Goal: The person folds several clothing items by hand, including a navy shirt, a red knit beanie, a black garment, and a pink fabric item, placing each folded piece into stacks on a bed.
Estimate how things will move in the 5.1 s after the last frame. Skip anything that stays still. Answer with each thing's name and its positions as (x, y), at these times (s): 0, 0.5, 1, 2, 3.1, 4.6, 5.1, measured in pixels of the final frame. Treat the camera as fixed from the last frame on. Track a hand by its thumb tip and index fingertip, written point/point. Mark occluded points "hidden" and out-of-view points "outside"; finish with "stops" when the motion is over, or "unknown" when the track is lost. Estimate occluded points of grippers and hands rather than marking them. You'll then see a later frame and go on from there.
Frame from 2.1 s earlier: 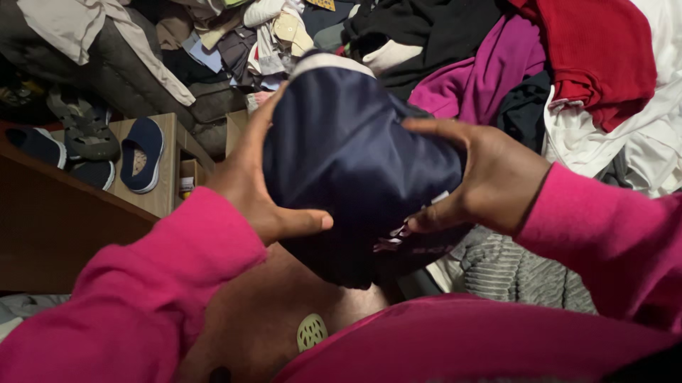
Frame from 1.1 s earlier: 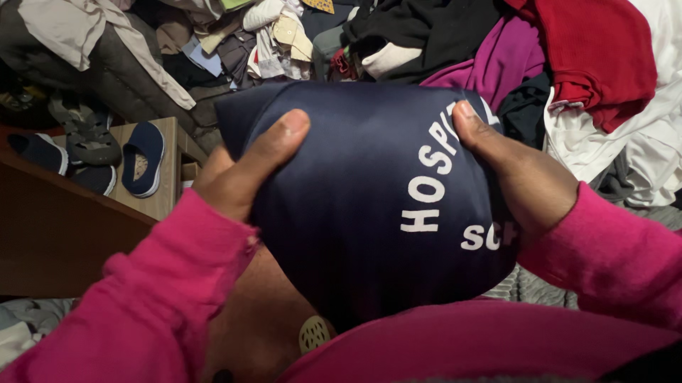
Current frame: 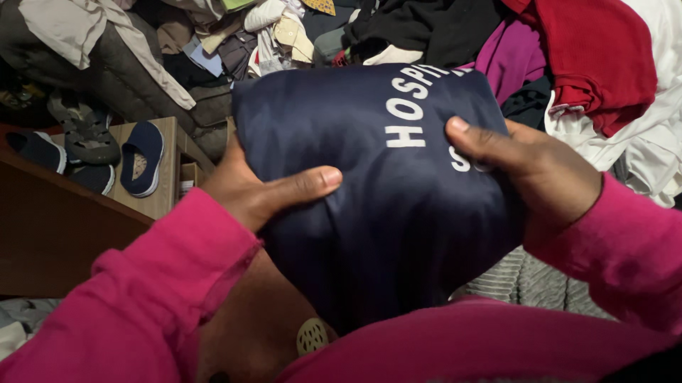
navy garment with white lettering: (378, 181) (367, 177) (387, 243) (364, 267) (382, 167) (391, 140) (394, 144)
left hand: (324, 180)/(286, 118) (276, 105)/(253, 120) (269, 171)/(291, 180) (257, 248)/(285, 253) (283, 76)/(298, 99) (261, 123)/(278, 132) (275, 141)/(262, 132)
right hand: (459, 122)/(431, 135) (452, 139)/(448, 132) (479, 161)/(441, 166) (461, 183)/(415, 199) (479, 68)/(452, 93) (504, 92)/(474, 120) (500, 88)/(469, 111)

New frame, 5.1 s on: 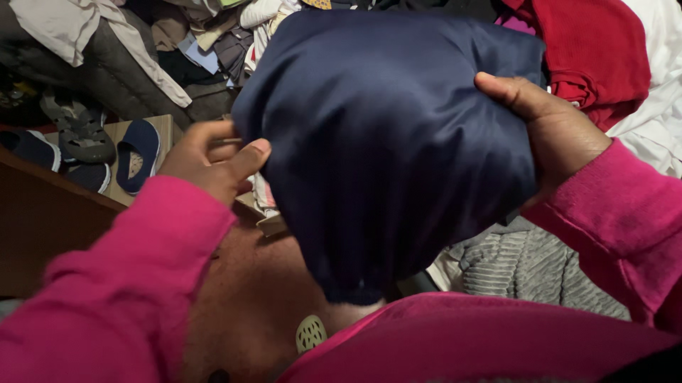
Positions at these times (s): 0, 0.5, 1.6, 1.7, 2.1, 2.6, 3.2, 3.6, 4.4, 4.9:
navy garment with white lettering: (386, 138) (334, 122) (380, 161) (349, 174) (339, 206) (447, 214) (545, 279) (598, 305) (662, 319) (662, 290)
left hand: (270, 139)/(258, 132) (276, 77)/(314, 86) (294, 122)/(284, 104) (310, 132)/(307, 99) (338, 156)/(346, 162) (412, 133)/(441, 150) (555, 201)/(542, 218) (624, 223)/(594, 242) (644, 303)/(580, 270) (603, 276)/(578, 263)
right hand: (484, 79)/(459, 105) (398, 126)/(351, 132) (415, 145)/(385, 154) (400, 160)/(367, 175) (437, 123)/(386, 123) (541, 202)/(464, 192) (598, 300)/(554, 286) (680, 333)/(622, 290) (658, 352)/(634, 351) (658, 344)/(644, 337)

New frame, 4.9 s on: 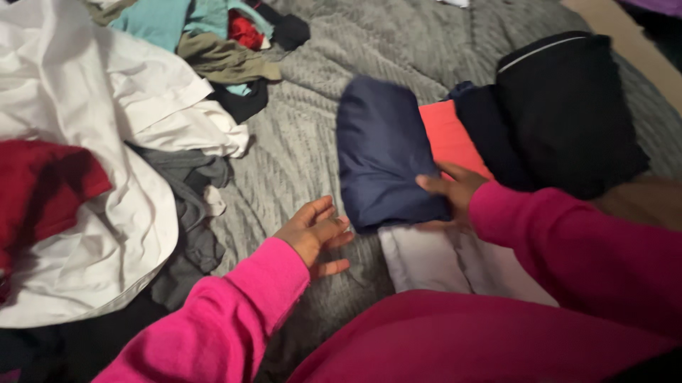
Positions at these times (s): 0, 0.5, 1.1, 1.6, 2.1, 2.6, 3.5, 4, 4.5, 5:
navy garment with white lettering: (386, 157) (346, 168) stops
red knit garment with black lettering: (43, 191) (43, 191) (43, 191) (43, 191) (43, 191) (43, 191) outside outside outside outside
left hand: (344, 221)/(329, 199) (339, 223)/(333, 210) (310, 251)/(318, 241) (313, 277)/(323, 267) (283, 379)/(293, 358) (212, 369)/(210, 353) outside outside outside outside
right hand: (429, 183)/(421, 168) (424, 221)/(428, 191) (391, 236)/(396, 236) (382, 281)/(389, 287) (343, 356)/(344, 360) outside (169, 365)/(175, 353) outside outside outside

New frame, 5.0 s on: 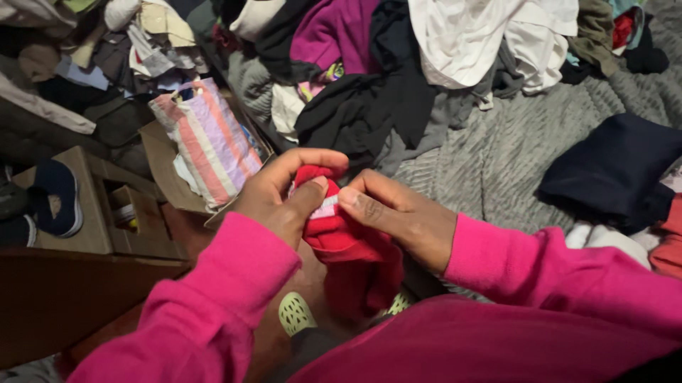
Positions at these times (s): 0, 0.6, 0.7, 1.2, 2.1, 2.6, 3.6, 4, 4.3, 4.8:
red knit garment with black lettering: (346, 245) (354, 220) (350, 227) (318, 227) (314, 219) (311, 196) (321, 211) (316, 198) (300, 197) (303, 223)
left hand: (323, 184)/(340, 166) (250, 204)/(253, 152) (243, 214)/(235, 182) (245, 217)/(216, 215) (224, 228)/(208, 213) (186, 196)/(175, 183) (249, 180)/(247, 202) (302, 154)/(307, 146) (309, 161)/(308, 146) (314, 201)/(306, 155)
right hand: (345, 202)/(345, 214) (362, 207)/(376, 197) (369, 212)/(386, 200) (381, 202)/(375, 191) (418, 142)/(415, 141) (415, 63)/(409, 67) (379, 126)/(380, 135) (313, 149)/(311, 160) (312, 135)/(306, 159) (297, 198)/(302, 58)

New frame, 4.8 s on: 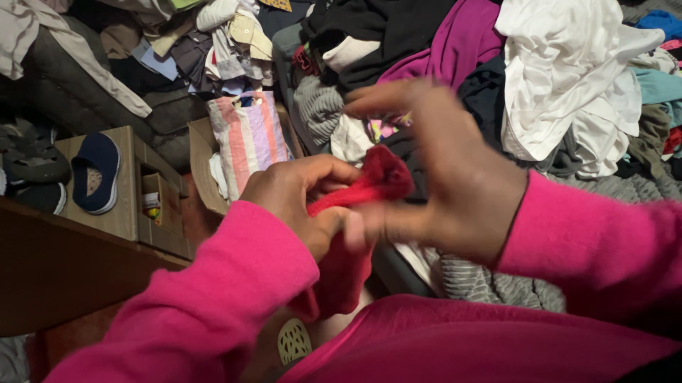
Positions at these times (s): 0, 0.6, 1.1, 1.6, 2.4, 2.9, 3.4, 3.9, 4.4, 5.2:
red knit garment with black lettering: (346, 229) (383, 237) (396, 226) (364, 249) (387, 242) (372, 233) (373, 238) (382, 235) (376, 217) (347, 199)
left hand: (356, 213)/(356, 170) (360, 225)/(341, 209) (325, 221)/(333, 197) (378, 223)/(367, 204) (321, 239)/(299, 221) (266, 187)/(274, 174) (310, 158)/(370, 159) (366, 243)/(367, 219) (323, 200)/(338, 181) (270, 141)/(297, 141)
right hand: (356, 201)/(392, 85) (382, 201)/(379, 182) (453, 208)/(444, 189) (390, 233)/(384, 197) (388, 246)/(414, 230) (399, 257)/(374, 258) (366, 241)/(349, 233) (362, 218)/(358, 215) (456, 219)/(418, 197) (432, 230)/(374, 196)

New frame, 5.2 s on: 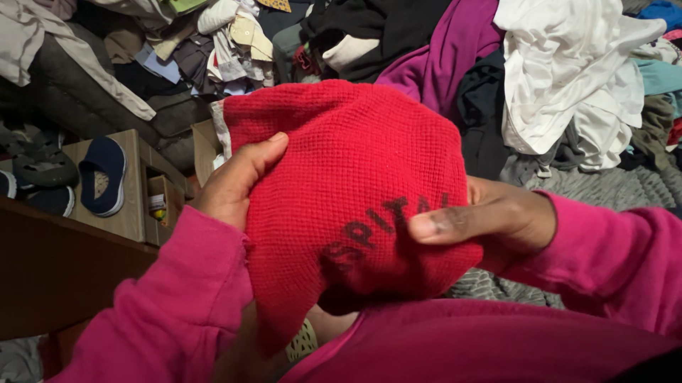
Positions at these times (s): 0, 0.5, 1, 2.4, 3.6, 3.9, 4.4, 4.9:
red knit garment with black lettering: (346, 197) (356, 170) (368, 177) (366, 195) (382, 177) (382, 183) (376, 179) (369, 195)
left hand: (270, 141)/(297, 141) (247, 124)/(294, 119) (329, 181)/(299, 122) (312, 202)/(302, 164) (321, 130)/(327, 134) (322, 130)/(334, 124) (310, 108)/(317, 118) (307, 125)/(287, 102)
right hand: (429, 226)/(373, 194) (422, 151)/(395, 141) (435, 130)/(426, 120) (414, 197)/(404, 153) (481, 87)/(451, 99) (479, 82)/(453, 112) (445, 93)/(433, 105) (437, 119)/(418, 126)

